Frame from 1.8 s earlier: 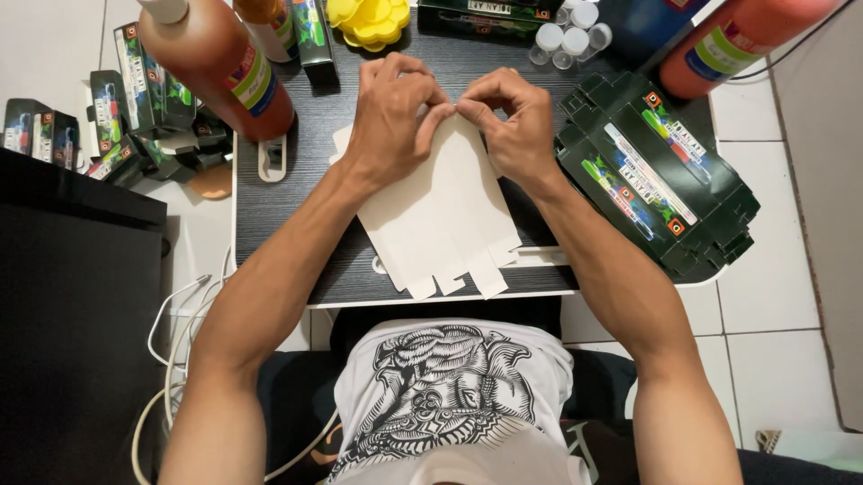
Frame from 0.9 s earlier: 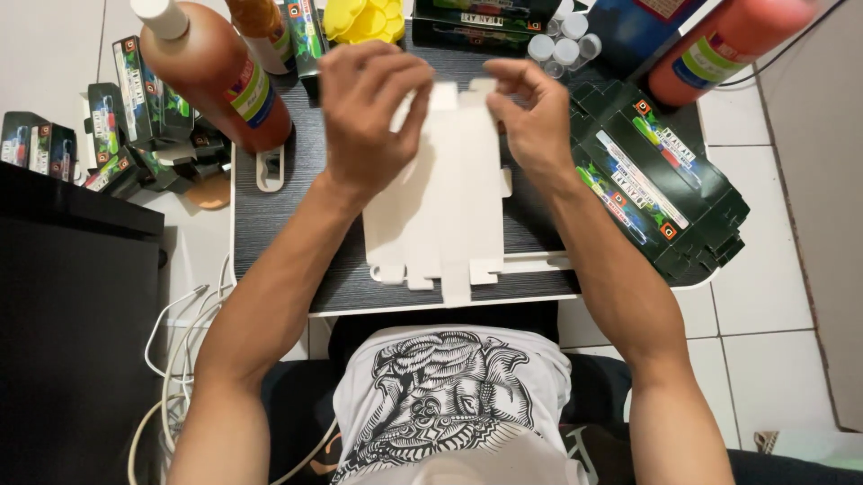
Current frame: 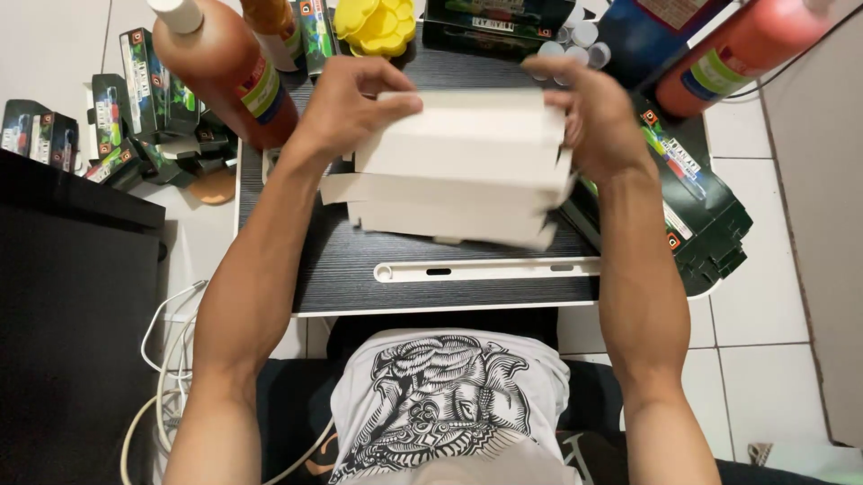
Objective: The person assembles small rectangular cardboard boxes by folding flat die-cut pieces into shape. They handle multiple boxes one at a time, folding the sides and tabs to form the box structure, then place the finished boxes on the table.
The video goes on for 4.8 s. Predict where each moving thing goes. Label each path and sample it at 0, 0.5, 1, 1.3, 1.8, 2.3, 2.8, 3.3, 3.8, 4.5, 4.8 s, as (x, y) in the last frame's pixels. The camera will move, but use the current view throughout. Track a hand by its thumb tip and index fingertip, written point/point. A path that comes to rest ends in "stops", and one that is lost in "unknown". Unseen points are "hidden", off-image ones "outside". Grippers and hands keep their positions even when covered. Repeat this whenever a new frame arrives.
flat die-cut cardboard box blank, white inside: (456, 164) (440, 171) (435, 180) (455, 150) (423, 187) (425, 188) (425, 188) (425, 189) (424, 195) (432, 193) (431, 197)
left hand: (425, 104)/(417, 96) (409, 99)/(410, 83) (429, 111)/(422, 74) (445, 121)/(439, 69) (437, 131)/(434, 79) (443, 126)/(438, 101) (448, 133)/(443, 133) (429, 120)/(438, 98) (440, 103)/(441, 95) (445, 111)/(439, 108) (457, 120)/(446, 111)
right hand: (559, 70)/(526, 64) (491, 156)/(514, 157) (477, 164)/(482, 150) (512, 140)/(516, 126) (466, 186)/(484, 155) (464, 150)/(473, 133) (463, 146)/(448, 97) (458, 130)/(468, 87) (456, 128)/(462, 116) (466, 115)/(470, 98) (462, 113)/(467, 120)

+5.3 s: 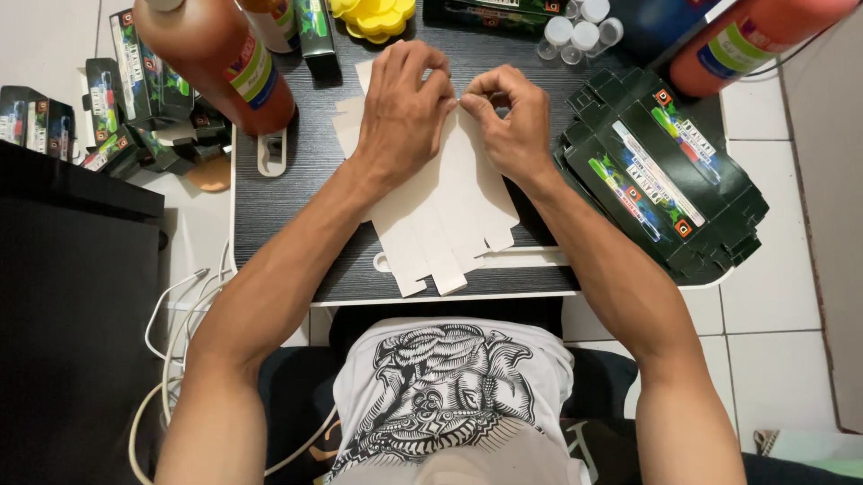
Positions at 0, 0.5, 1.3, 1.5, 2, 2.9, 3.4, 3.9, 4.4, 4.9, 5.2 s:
flat die-cut cardboard box blank, white inside: (427, 183) (433, 177) (449, 179) (443, 182) (453, 186) (454, 186) (458, 180) (452, 179) (457, 196) stops
left hand: (453, 98)/(441, 93) (453, 99)/(446, 49) (443, 98)/(430, 66) (441, 92)/(431, 84) (457, 138)/(452, 130) (447, 136)/(431, 130) (445, 88)/(440, 65) (462, 100)/(443, 90) (470, 126)/(459, 104) (455, 109)/(451, 89) (458, 116)/(454, 97)
right hand: (461, 95)/(468, 101) (456, 102)/(473, 62) (478, 92)/(478, 71) (457, 113)/(462, 88) (482, 107)/(471, 102) (479, 117)/(465, 110) (466, 113)/(496, 59) (472, 105)/(491, 84) (469, 109)/(486, 86) (468, 107)/(479, 75) (467, 108)/(498, 86)

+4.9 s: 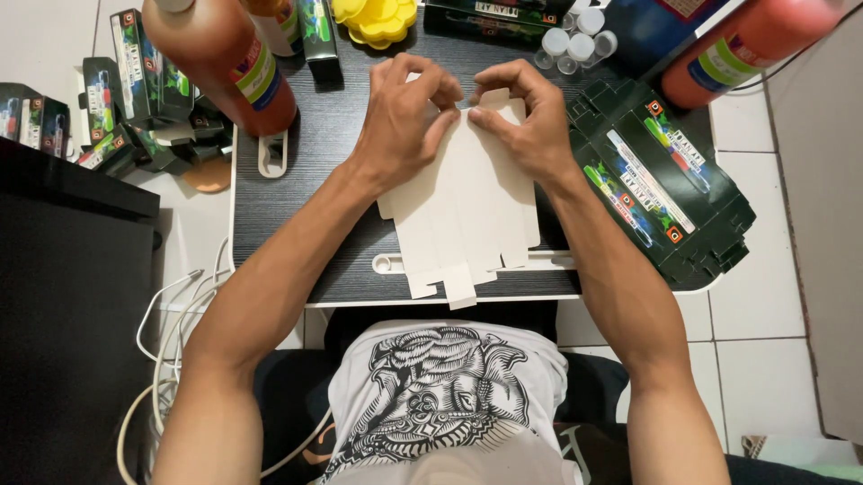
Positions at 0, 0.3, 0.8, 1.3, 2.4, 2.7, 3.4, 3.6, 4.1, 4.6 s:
left hand: (456, 114)/(453, 94) (460, 120)/(456, 102) (456, 108)/(446, 90) (464, 128)/(459, 107) (432, 104)/(435, 95) (433, 114)/(430, 104) (437, 162)/(421, 117) (436, 161)/(416, 119) (437, 167)/(430, 113) (438, 100)/(428, 106)
right hand: (469, 112)/(481, 81) (468, 113)/(499, 92) (467, 115)/(493, 79) (480, 100)/(485, 75) (480, 99)/(499, 76) (455, 137)/(459, 117) (453, 144)/(438, 122) (455, 134)/(438, 121) (459, 125)/(454, 104) (474, 105)/(508, 62)

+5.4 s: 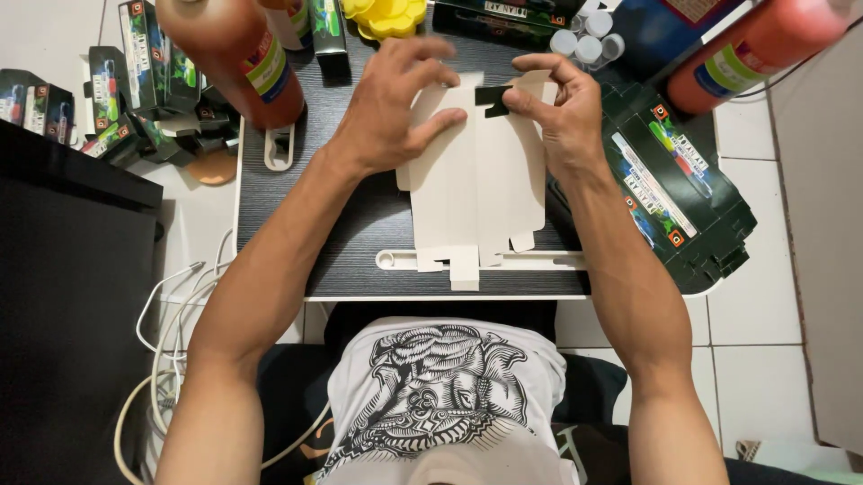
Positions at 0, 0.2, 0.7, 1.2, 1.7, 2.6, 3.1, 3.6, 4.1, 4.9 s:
left hand: (464, 115)/(454, 83) (455, 100)/(441, 97) (452, 116)/(441, 115) (433, 118)/(428, 104) (439, 103)/(445, 74) (448, 120)/(454, 107) (456, 147)/(445, 140) (453, 142)/(423, 72) (426, 117)/(431, 115) (456, 101)/(443, 81)
right hand: (501, 96)/(519, 65) (493, 101)/(510, 69) (480, 111)/(494, 81) (477, 109)/(491, 84) (481, 108)/(495, 86) (487, 112)/(498, 76) (464, 143)/(468, 139) (461, 137)/(471, 121) (478, 106)/(490, 119) (491, 90)/(498, 102)

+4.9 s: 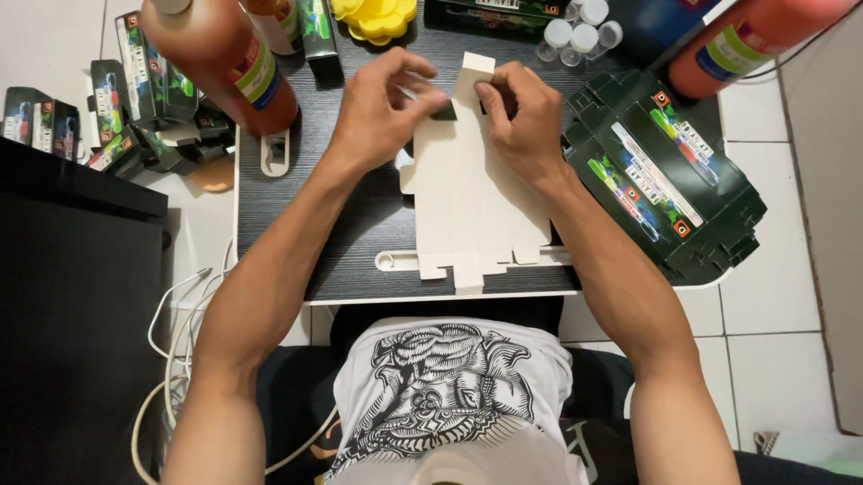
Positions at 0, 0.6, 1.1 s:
right hand: (483, 85)/(491, 97) (493, 76)/(496, 86) (496, 75)/(498, 78)

